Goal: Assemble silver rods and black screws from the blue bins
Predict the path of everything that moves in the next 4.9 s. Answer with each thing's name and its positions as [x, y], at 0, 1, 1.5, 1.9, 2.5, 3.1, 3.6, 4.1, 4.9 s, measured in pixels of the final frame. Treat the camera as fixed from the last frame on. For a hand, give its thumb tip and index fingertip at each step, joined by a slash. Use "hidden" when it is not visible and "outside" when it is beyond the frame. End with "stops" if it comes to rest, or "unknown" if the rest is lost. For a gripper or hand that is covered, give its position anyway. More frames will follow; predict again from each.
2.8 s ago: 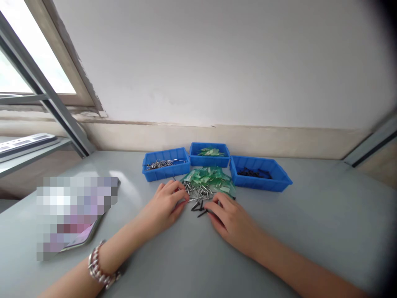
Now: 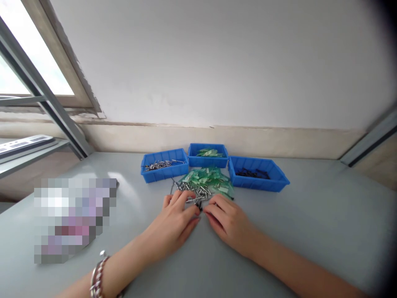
black screw: hidden [206, 224] [204, 219] [204, 219] [206, 208] [253, 161] hidden hidden hidden
left hand: [194, 216]/[198, 216] [203, 230]/[206, 225] [199, 220]/[200, 220] [199, 220]/[202, 218] [196, 212]/[199, 206] [190, 210]/[198, 205] [193, 212]/[197, 211] [193, 212]/[200, 216] [194, 211]/[199, 208]
right hand: [209, 212]/[204, 217] [216, 225]/[210, 224] [215, 220]/[208, 220] [212, 221]/[203, 218] [214, 210]/[207, 211] [257, 165]/[253, 165] [221, 198]/[215, 195] [205, 213]/[207, 214] [208, 213]/[203, 213]

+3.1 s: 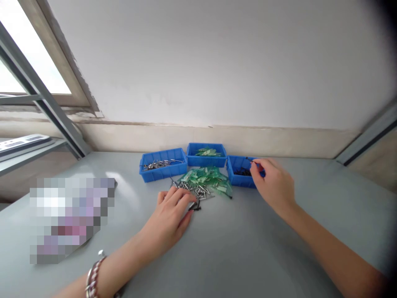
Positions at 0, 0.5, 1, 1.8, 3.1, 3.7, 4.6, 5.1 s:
black screw: [199, 205] [199, 205] [200, 207] [199, 209] [201, 214] [202, 206] [245, 165] hidden
left hand: [188, 209]/[196, 204] [191, 211]/[196, 210] [192, 211]/[198, 215] [192, 210]/[198, 207] [193, 215]/[198, 216] [189, 205]/[196, 202] [188, 211]/[191, 209] [187, 207]/[192, 211]
right hand: [255, 165]/[251, 165] [219, 197]/[213, 194] [204, 212]/[206, 213] [207, 212]/[201, 212] [206, 216]/[202, 217] [209, 208]/[204, 206] [243, 168]/[240, 165] [207, 213]/[204, 210]

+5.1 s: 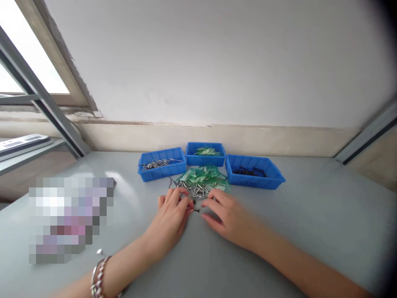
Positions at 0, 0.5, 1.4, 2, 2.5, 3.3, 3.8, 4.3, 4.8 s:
black screw: [195, 210] [199, 210] [202, 211] [214, 194] hidden hidden hidden hidden hidden
black screw: hidden hidden [191, 204] [191, 213] [185, 219] [194, 219] [198, 218] [198, 216] [203, 206]
left hand: [186, 206]/[191, 210] [190, 209]/[199, 199] [185, 208]/[195, 203] [181, 207]/[192, 200] [178, 213]/[187, 213] [189, 214]/[194, 219] [192, 214]/[195, 219] [190, 213]/[196, 216] [185, 206]/[191, 208]
right hand: [206, 212]/[203, 209] [204, 212]/[202, 213] [204, 214]/[205, 217] [216, 194]/[212, 195] [246, 165]/[243, 161] [212, 203]/[211, 203] [200, 220]/[201, 220] [200, 220]/[202, 220] [208, 207]/[205, 208]

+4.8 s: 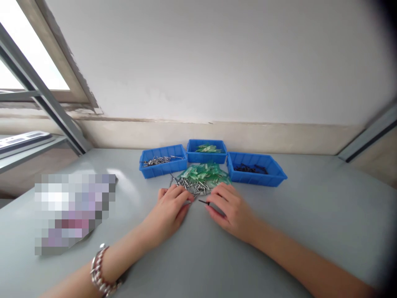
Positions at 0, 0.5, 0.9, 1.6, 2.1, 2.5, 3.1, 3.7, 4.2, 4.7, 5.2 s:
black screw: [204, 202] [248, 163] hidden hidden hidden hidden hidden hidden hidden hidden hidden
silver rod: hidden hidden [190, 207] [198, 212] [196, 209] [196, 206] [200, 209] [201, 211] stops
left hand: [186, 203]/[193, 204] [188, 204]/[194, 203] [186, 206]/[195, 200] [193, 214]/[203, 207] [195, 215]/[203, 204] [193, 208]/[194, 208] [195, 213]/[199, 212] [196, 214]/[200, 212] [198, 218]/[203, 217] [199, 219]/[204, 218] [197, 217]/[202, 217]
right hand: [209, 204]/[207, 205] [246, 163]/[245, 163] [245, 165]/[243, 162] [209, 214]/[206, 217] [208, 211]/[203, 215] [209, 206]/[203, 209] [208, 208]/[202, 210] stops

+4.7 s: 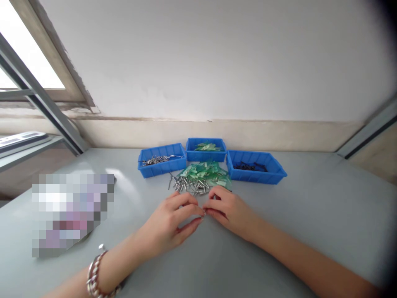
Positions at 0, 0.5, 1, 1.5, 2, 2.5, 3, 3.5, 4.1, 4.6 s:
silver rod: [203, 214] [202, 212] [197, 203] [196, 207] [197, 209] [198, 205] [144, 155] hidden hidden hidden
left hand: [199, 218]/[204, 217] [196, 216]/[202, 215] [191, 204]/[194, 204] [192, 209]/[193, 209] [193, 209]/[195, 211] [191, 205]/[193, 207] [145, 158]/[144, 160] [140, 158]/[138, 157] [142, 167]/[144, 165] [144, 163]/[151, 161]

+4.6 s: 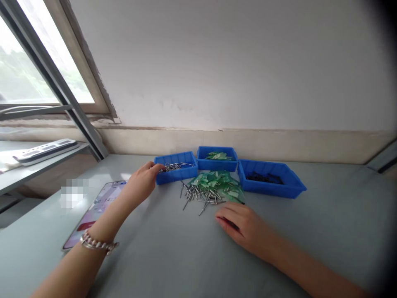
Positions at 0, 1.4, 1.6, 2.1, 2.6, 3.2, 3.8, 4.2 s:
black screw: hidden hidden hidden hidden hidden [174, 173] [270, 161] hidden
left hand: [158, 169]/[163, 168] [164, 169]/[169, 165] [170, 167]/[170, 165] [162, 188]/[170, 188] [161, 190]/[165, 185] [159, 188]/[163, 184] [154, 182]/[151, 178] [134, 180]/[137, 178]
right hand: [220, 219]/[216, 223] [220, 219]/[217, 224] [220, 219]/[218, 224] [221, 218]/[218, 225] [186, 184]/[186, 187] [175, 175]/[175, 176] [267, 161]/[267, 162] [268, 175]/[267, 170]

